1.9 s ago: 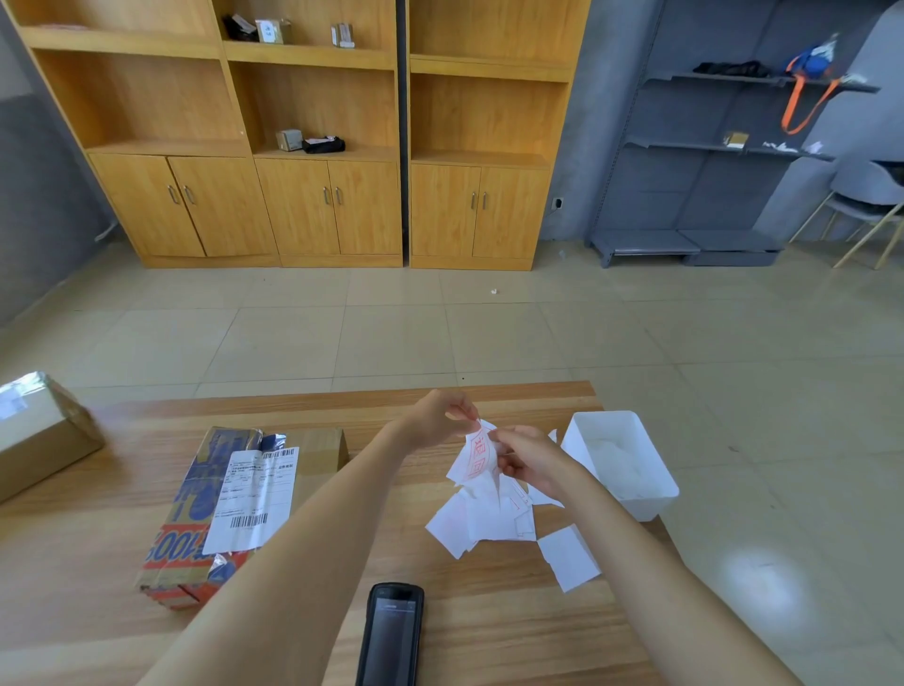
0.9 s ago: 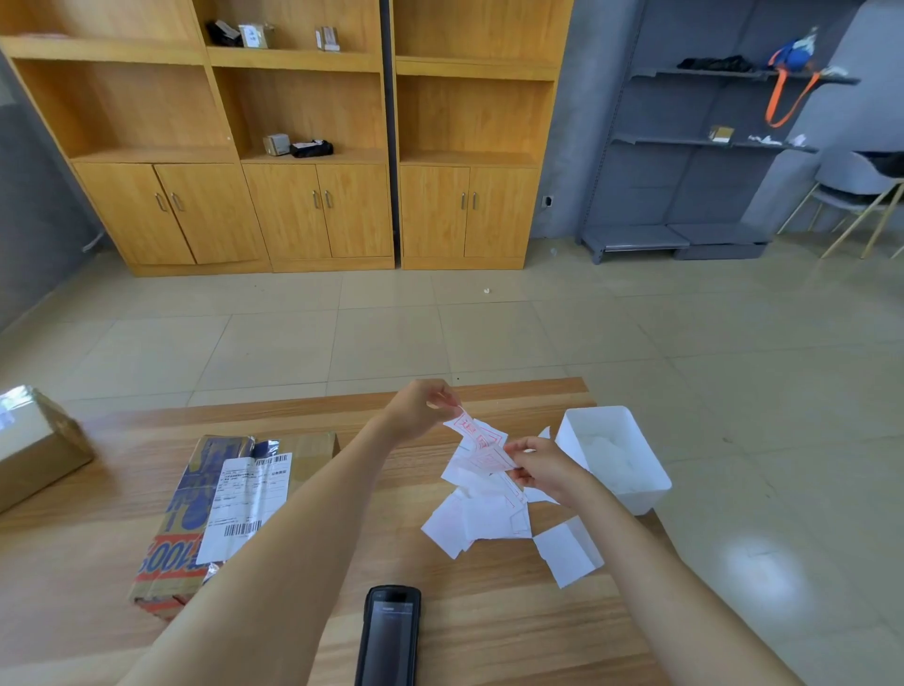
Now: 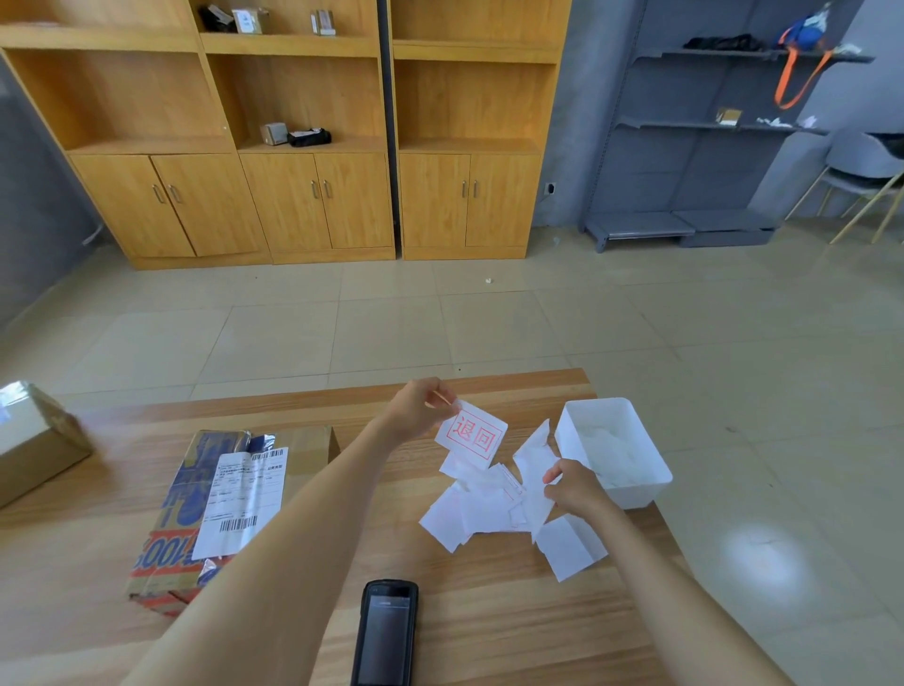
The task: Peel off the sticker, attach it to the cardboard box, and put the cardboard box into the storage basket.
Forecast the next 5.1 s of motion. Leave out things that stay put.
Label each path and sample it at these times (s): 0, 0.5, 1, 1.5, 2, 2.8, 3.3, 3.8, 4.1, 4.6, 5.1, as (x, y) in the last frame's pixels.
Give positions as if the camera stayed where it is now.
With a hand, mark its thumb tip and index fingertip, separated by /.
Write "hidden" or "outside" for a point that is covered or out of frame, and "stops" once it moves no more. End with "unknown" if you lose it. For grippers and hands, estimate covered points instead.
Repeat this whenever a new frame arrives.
white sticker with red characters: (473, 431) (472, 428) (428, 433) (350, 465) (293, 523) (291, 536) (292, 537) (295, 528) (296, 522) (286, 537) (285, 536)
left hand: (455, 406)/(454, 404) (450, 412)/(448, 402) (404, 430)/(402, 414) (313, 468)/(315, 453) (255, 528)/(237, 504) (252, 541)/(239, 520) (254, 534)/(240, 519) (263, 549)/(274, 516) (251, 564)/(267, 511) (230, 576)/(256, 530) (221, 547)/(222, 502)
right hand: (553, 486)/(547, 485) (502, 421)/(496, 437) (448, 437)/(447, 425) (372, 461)/(383, 446) (310, 517)/(321, 504) (312, 528)/(313, 522) (314, 527)/(322, 522) (273, 530)/(294, 514) (269, 557)/(293, 550) unknown

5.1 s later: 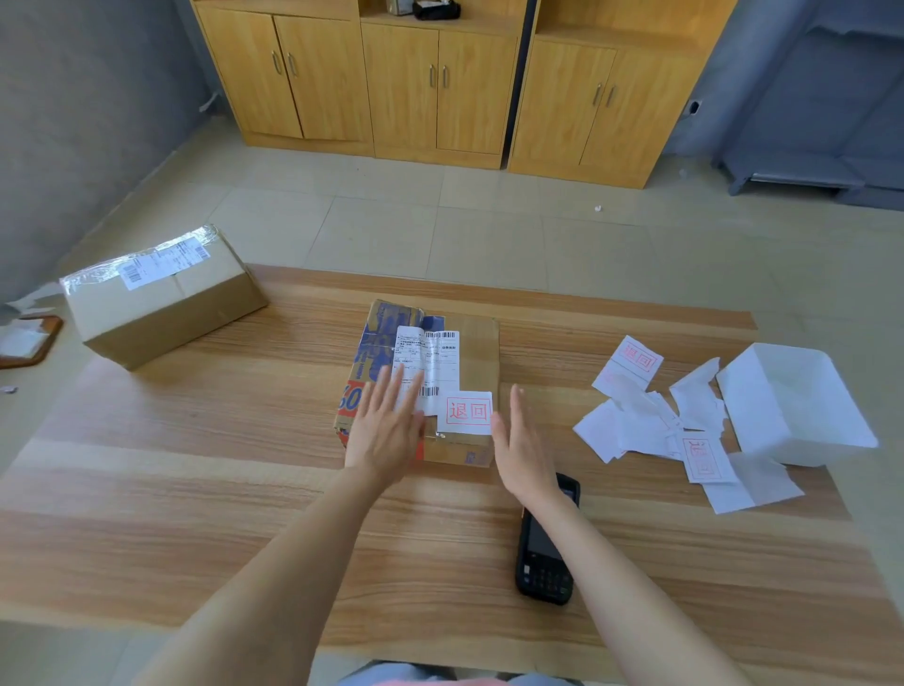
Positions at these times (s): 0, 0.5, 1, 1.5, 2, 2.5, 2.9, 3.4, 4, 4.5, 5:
white sticker with red characters: (465, 412) (465, 412) (467, 413) (477, 393) (513, 368) (508, 384) (388, 443) (73, 553) outside outside outside
cardboard box with blue and orange print: (421, 382) (421, 382) (424, 380) (431, 364) (454, 340) (432, 368) (297, 451) outside outside outside outside
left hand: (423, 407)/(415, 369) (365, 375)/(316, 384) (383, 369)/(376, 396) (392, 362)/(394, 381) (407, 349)/(411, 366) (378, 390)/(380, 406) (238, 496)/(255, 507) outside outside outside outside
right hand: (495, 411)/(516, 384) (494, 375)/(512, 391) (473, 372)/(492, 393) (481, 360)/(495, 369) (504, 337)/(505, 356) (482, 349)/(494, 367) (353, 401)/(364, 411) (52, 499)/(92, 499) outside outside outside

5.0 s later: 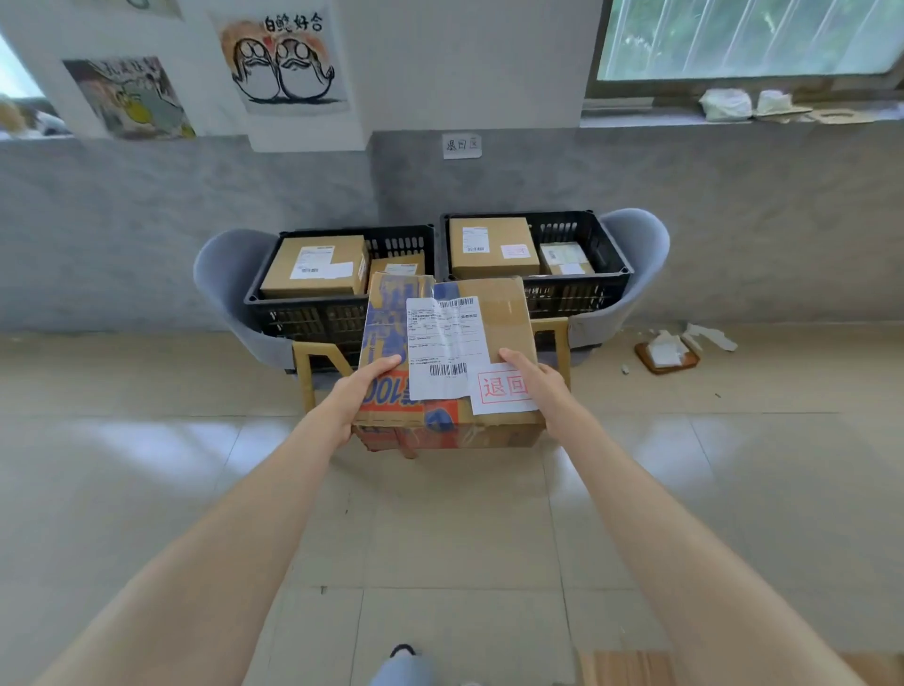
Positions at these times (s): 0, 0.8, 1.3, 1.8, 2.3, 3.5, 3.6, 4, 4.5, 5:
white sticker with red characters: (503, 388) (432, 268) (422, 245) (424, 232) (419, 244) (420, 265) (420, 266) (421, 269) (418, 271) (414, 254)
cardboard box with blue and orange print: (446, 361) (394, 249) (389, 228) (395, 219) (392, 231) (395, 246) (395, 247) (396, 251) (394, 252) (389, 235)
left hand: (398, 358)/(403, 373) (363, 251)/(368, 269) (363, 230)/(366, 243) (372, 221)/(375, 235) (372, 230)/(372, 244) (373, 250)/(363, 261) (374, 251)/(363, 262) (375, 256)/(362, 264) (371, 254)/(362, 263) (383, 225)/(370, 228)
right hand: (499, 351)/(510, 366) (434, 246)/(446, 265) (423, 227)/(434, 245) (422, 217)/(433, 234) (418, 230)/(430, 244) (418, 247)/(437, 251) (417, 247)/(437, 250) (418, 252)/(439, 252) (418, 253)/(438, 251) (421, 226)/(437, 228)

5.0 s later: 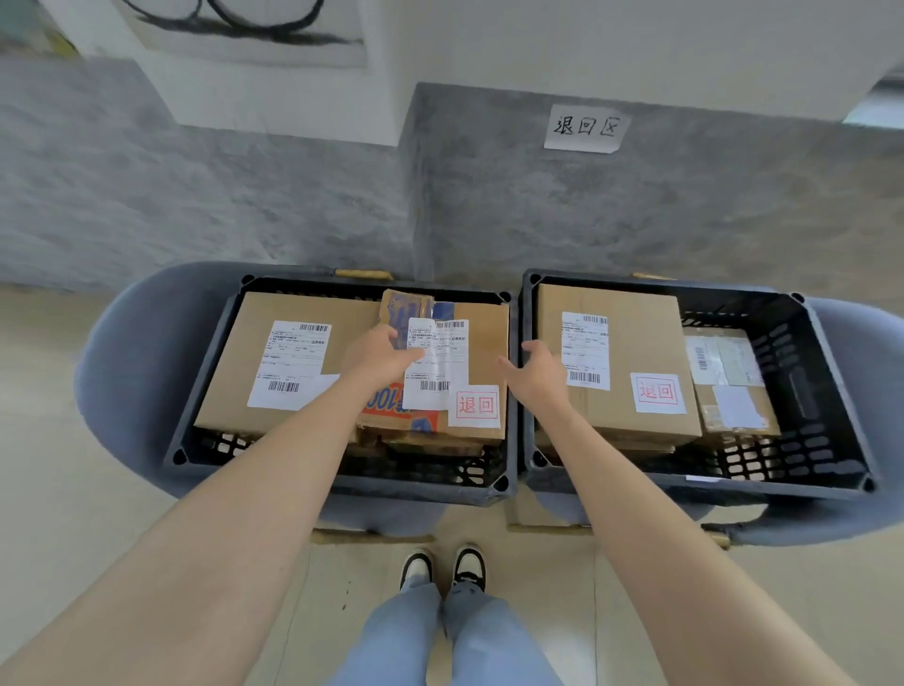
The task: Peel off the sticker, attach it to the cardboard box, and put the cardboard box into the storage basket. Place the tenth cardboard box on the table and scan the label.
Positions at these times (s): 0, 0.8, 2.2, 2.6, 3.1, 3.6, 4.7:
left hand: (422, 346)/(395, 332) (559, 451)/(552, 410) unknown
right hand: (495, 355)/(524, 342) (636, 521)/(690, 512) unknown

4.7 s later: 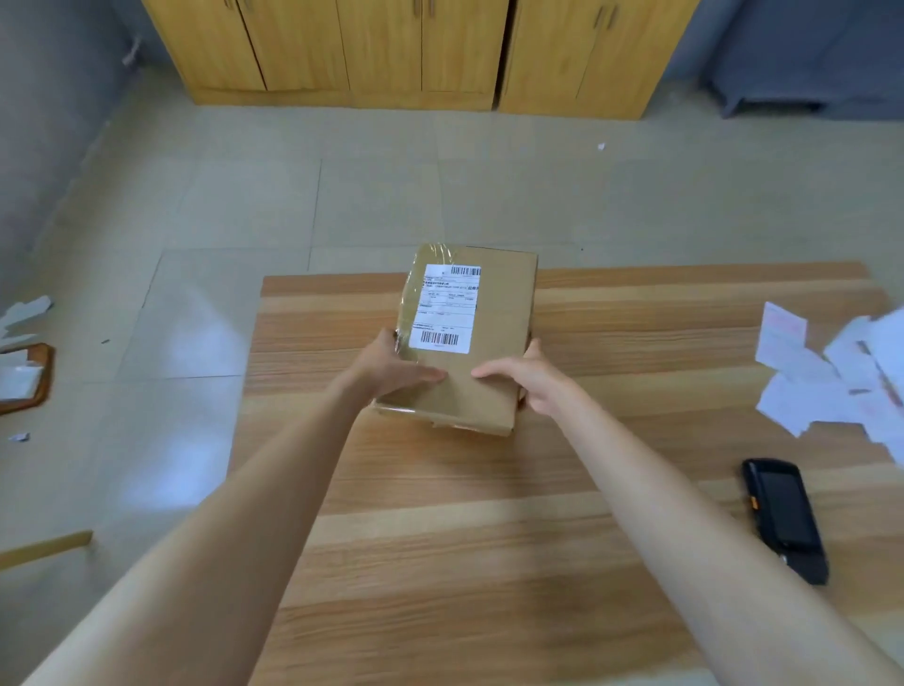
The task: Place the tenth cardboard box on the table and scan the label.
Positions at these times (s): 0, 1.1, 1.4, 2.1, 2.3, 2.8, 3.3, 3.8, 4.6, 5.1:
plain brown cardboard box with shipping label: (462, 337) (614, 399) (615, 400) (620, 406) stops
black handheld barcode scanner: (785, 519) (785, 519) (785, 519) (785, 519) (780, 515) (761, 508) (763, 472) (692, 439) (670, 491) (736, 470)
left hand: (446, 378)/(403, 342) (629, 449)/(547, 400) (625, 447)/(546, 399) (642, 450)/(586, 400) (633, 465)/(569, 423) (637, 475)/(553, 434) (635, 474)/(557, 441) (632, 478)/(556, 443) (616, 483)/(555, 450) (629, 483)/(552, 446)
right hand: (470, 377)/(506, 344) (643, 443)/(644, 398) (642, 440)/(644, 401) (740, 479)/(760, 435) (780, 529)/(820, 489) (765, 548)/(816, 512) (769, 499)/(761, 485) (715, 478)/(689, 458) (690, 543)/(677, 506) (731, 507)/(748, 486)

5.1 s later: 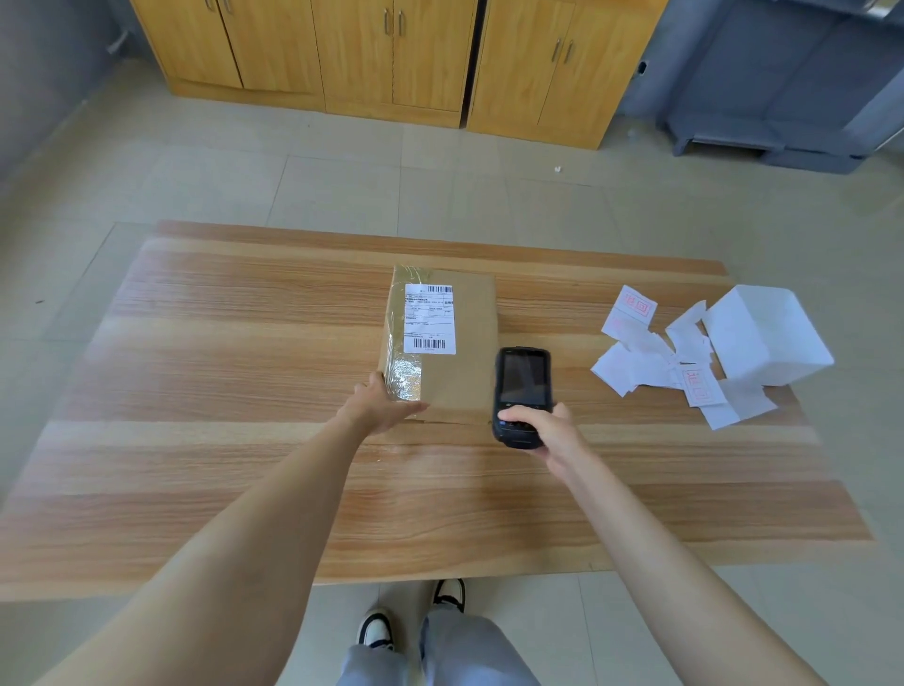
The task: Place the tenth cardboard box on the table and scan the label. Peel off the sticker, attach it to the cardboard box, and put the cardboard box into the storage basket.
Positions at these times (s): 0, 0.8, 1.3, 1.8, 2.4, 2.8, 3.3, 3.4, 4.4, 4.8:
black handheld barcode scanner: (523, 397) (579, 469) (578, 474) stops
white sticker sheet with red characters: (702, 385) (702, 385) (702, 385) (702, 385) (702, 385) (702, 385) (702, 385) (702, 385) (701, 379) (739, 323)
left hand: (427, 403)/(378, 376) (426, 403)/(378, 381) (426, 403)/(376, 381) (420, 390)/(376, 365) (468, 368)/(447, 336) (531, 368)/(508, 337) (667, 367)/(644, 342) (680, 371)/(656, 346) (669, 366)/(646, 345) (717, 308)/(705, 280)
right hand: (496, 418)/(521, 405) (556, 497)/(587, 476) (558, 509)/(587, 487) (571, 480)/(606, 454) (556, 388)/(577, 365) (621, 396)/(641, 376) (736, 401)/(747, 386) (737, 402)/(746, 386) (718, 391)/(715, 379) (757, 325)/(749, 312)

